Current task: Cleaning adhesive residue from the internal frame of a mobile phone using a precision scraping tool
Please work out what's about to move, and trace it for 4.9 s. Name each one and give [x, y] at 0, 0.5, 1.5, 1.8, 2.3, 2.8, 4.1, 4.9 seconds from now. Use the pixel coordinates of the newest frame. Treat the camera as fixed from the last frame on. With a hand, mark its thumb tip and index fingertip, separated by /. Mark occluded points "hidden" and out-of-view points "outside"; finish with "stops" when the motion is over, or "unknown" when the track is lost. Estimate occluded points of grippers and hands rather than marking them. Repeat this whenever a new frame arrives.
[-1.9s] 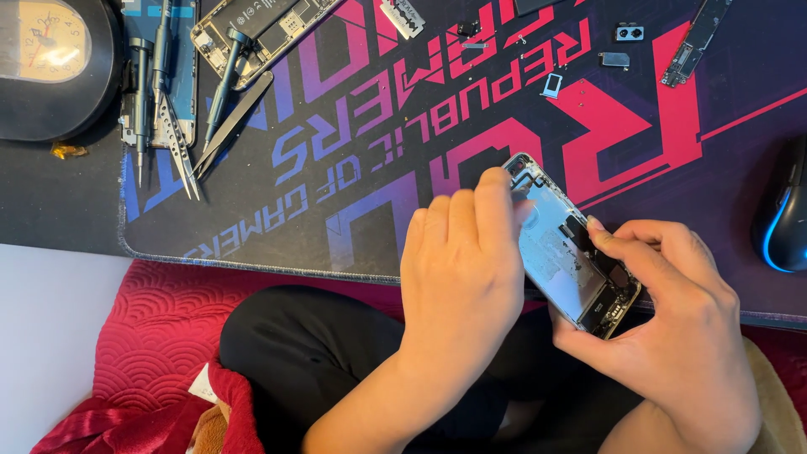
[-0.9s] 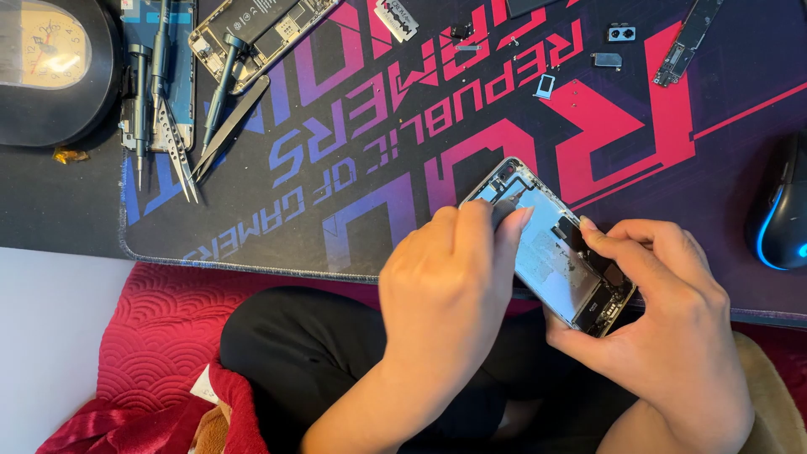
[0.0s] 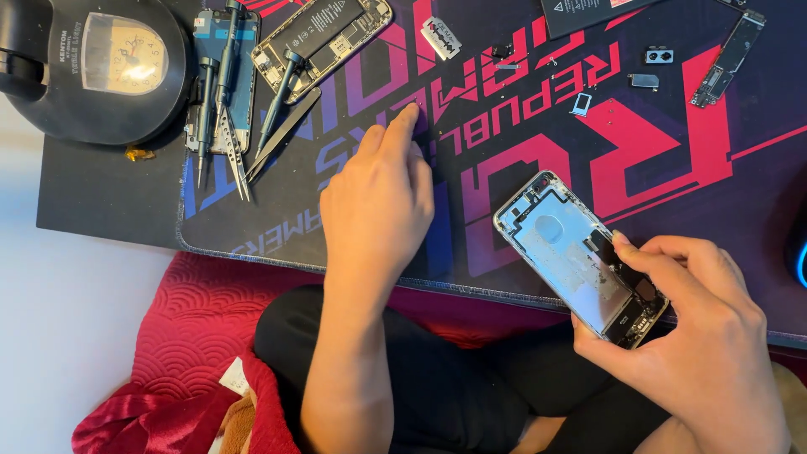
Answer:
open phone housing with bare silver interior: [580, 260] [578, 259] [577, 250] [598, 257] [577, 251] [545, 269] [530, 233] [530, 236]
silver precision screwdriver: [453, 167] [411, 142] [464, 161] [527, 247] [517, 246] [548, 189] [568, 238] [568, 238]
left hand: [413, 159]/[408, 114] [406, 157]/[405, 110] [463, 181]/[465, 167] [558, 275]/[515, 271] [506, 259]/[518, 245] [568, 221]/[536, 180] [574, 248]/[560, 234] [575, 276]/[568, 233]
right hand: [590, 323]/[624, 252] [588, 324]/[621, 251] [556, 308]/[634, 205] [583, 311]/[651, 216] [582, 359]/[589, 338] [555, 314]/[606, 209] [575, 269]/[633, 252] [571, 289]/[632, 256]

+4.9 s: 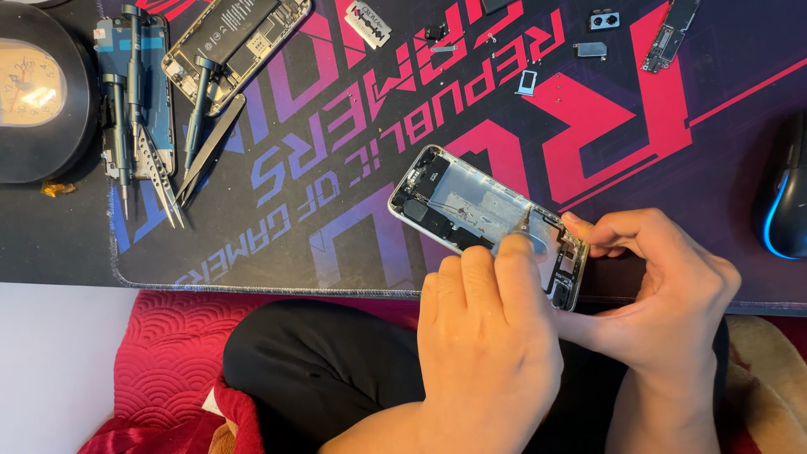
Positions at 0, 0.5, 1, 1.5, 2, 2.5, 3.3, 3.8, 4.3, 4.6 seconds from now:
open phone housing with bare silver interior: [488, 227] [489, 230] [490, 231] [488, 229] [489, 230] [487, 226] [495, 219] [500, 220] [497, 240] [503, 245]
silver precision screwdriver: [518, 235] [519, 235] [521, 236] [518, 235] [516, 246] [304, 183] hidden hidden [289, 201] [277, 205]
left hand: [530, 276]/[516, 230] [536, 295]/[524, 235] [529, 264]/[507, 229] [542, 267]/[520, 229] [527, 251]/[502, 250] [319, 186]/[292, 199] [335, 195]/[317, 128] [344, 224]/[336, 151] [300, 200]/[243, 153] [314, 214]/[266, 205]
right hand: [536, 280]/[596, 238] [535, 286]/[597, 236] [541, 280]/[597, 237] [543, 284]/[597, 239] [534, 268]/[596, 238] [521, 278]/[595, 232] [530, 270]/[597, 225] [533, 275]/[600, 232] [520, 292]/[577, 233] [526, 305]/[588, 246]

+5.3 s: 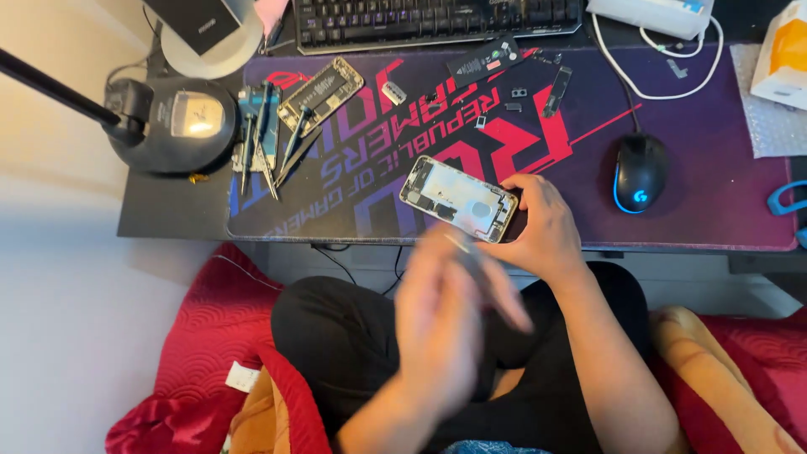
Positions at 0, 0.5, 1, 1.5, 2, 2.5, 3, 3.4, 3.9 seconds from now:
open phone housing with bare silver interior: [459, 199] [456, 198] [446, 190] [446, 177] [448, 183] stops
silver precision screwdriver: [469, 262] [468, 227] [468, 203] [467, 184] stops
right hand: [480, 243]/[507, 184] [474, 249]/[505, 177] [477, 242]/[505, 173] [471, 223]/[513, 175] [480, 222]/[514, 187] [477, 220]/[513, 188] [478, 219]/[512, 190] [480, 239]/[512, 193] [477, 230]/[516, 192]

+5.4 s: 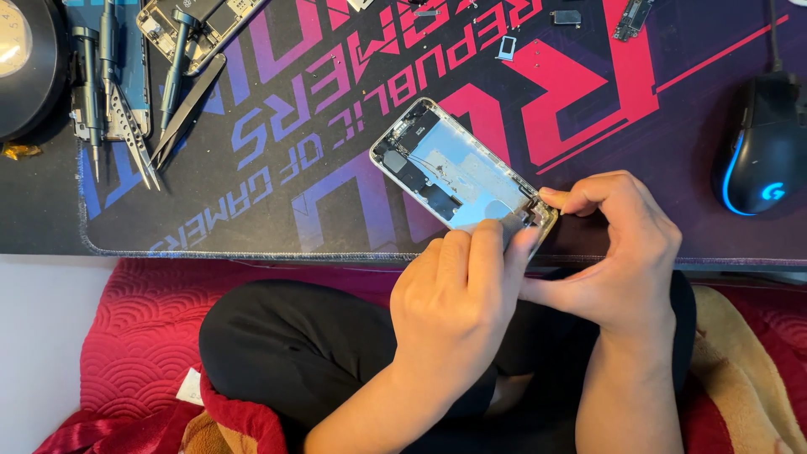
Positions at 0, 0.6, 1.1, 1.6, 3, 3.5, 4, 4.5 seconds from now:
silver precision screwdriver: [513, 224] [309, 167] [299, 146] [292, 129] [535, 255] [523, 225] stops
left hand: [516, 223]/[494, 226] [324, 176]/[300, 179] [301, 144]/[277, 85] [304, 143]/[262, 74] [552, 276]/[532, 250] [529, 242]/[524, 224] [530, 236]/[519, 220] [535, 241]/[525, 225]
right hand: [503, 249]/[566, 206] [492, 259]/[563, 196] [488, 257]/[555, 190] [487, 254]/[554, 193] [487, 273]/[579, 220] [517, 244]/[582, 224] [519, 243]/[580, 222] [512, 242]/[581, 227]

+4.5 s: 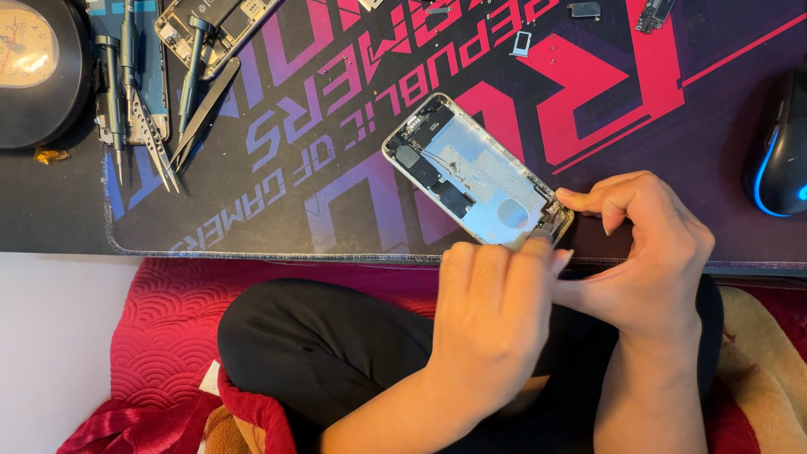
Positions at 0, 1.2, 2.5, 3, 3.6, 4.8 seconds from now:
silver precision screwdriver: [542, 233] hidden [366, 198] [342, 150] [318, 102] hidden
left hand: [559, 251]/[548, 234] [571, 277]/[537, 220] [381, 211]/[348, 193] [321, 136]/[299, 82] [317, 125]/[284, 65] [323, 154]/[305, 85]
right hand: [535, 249]/[610, 234] [535, 302]/[614, 233] [505, 266]/[599, 225] [504, 259]/[588, 214] [503, 255]/[587, 209] [502, 255]/[573, 195]

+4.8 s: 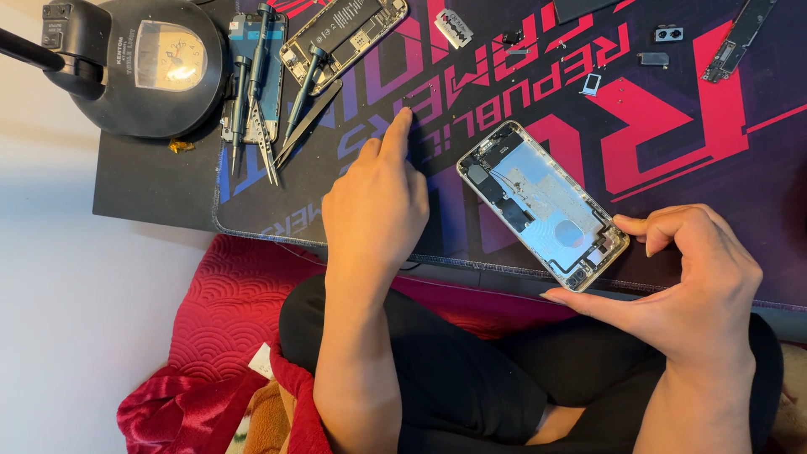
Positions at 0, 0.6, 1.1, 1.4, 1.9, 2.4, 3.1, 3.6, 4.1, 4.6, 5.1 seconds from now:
open phone housing with bare silver interior: [542, 207] [541, 206] [544, 207] [543, 206] [550, 224] [548, 221] [536, 227] [528, 249] stops
silver precision screwdriver: hidden [397, 141] [395, 140] [387, 139] [259, 92] [266, 95] stops
silver tweezers with holes: [264, 141] [264, 141] [264, 141] [264, 141] [261, 147] [259, 153] [199, 213] [562, 267] [548, 222] [544, 217] [524, 232]
left hand: [406, 173]/[400, 116] [400, 164]/[393, 95] [396, 170]/[398, 95] [391, 167]/[396, 82] [265, 107]/[235, 80] [265, 178]/[245, 173] [344, 236]/[319, 204] [619, 256]/[616, 223] [595, 216]/[584, 198] [601, 216]/[587, 205] [596, 236]/[583, 217]
right hand: [556, 284]/[634, 235] [555, 284]/[637, 239] [558, 284]/[644, 243] [559, 283]/[641, 242] [606, 298]/[677, 226] [603, 294]/[665, 214] [597, 305]/[656, 228] [595, 314]/[645, 247] [592, 308]/[651, 249] [595, 310]/[651, 247] [590, 305]/[643, 238]

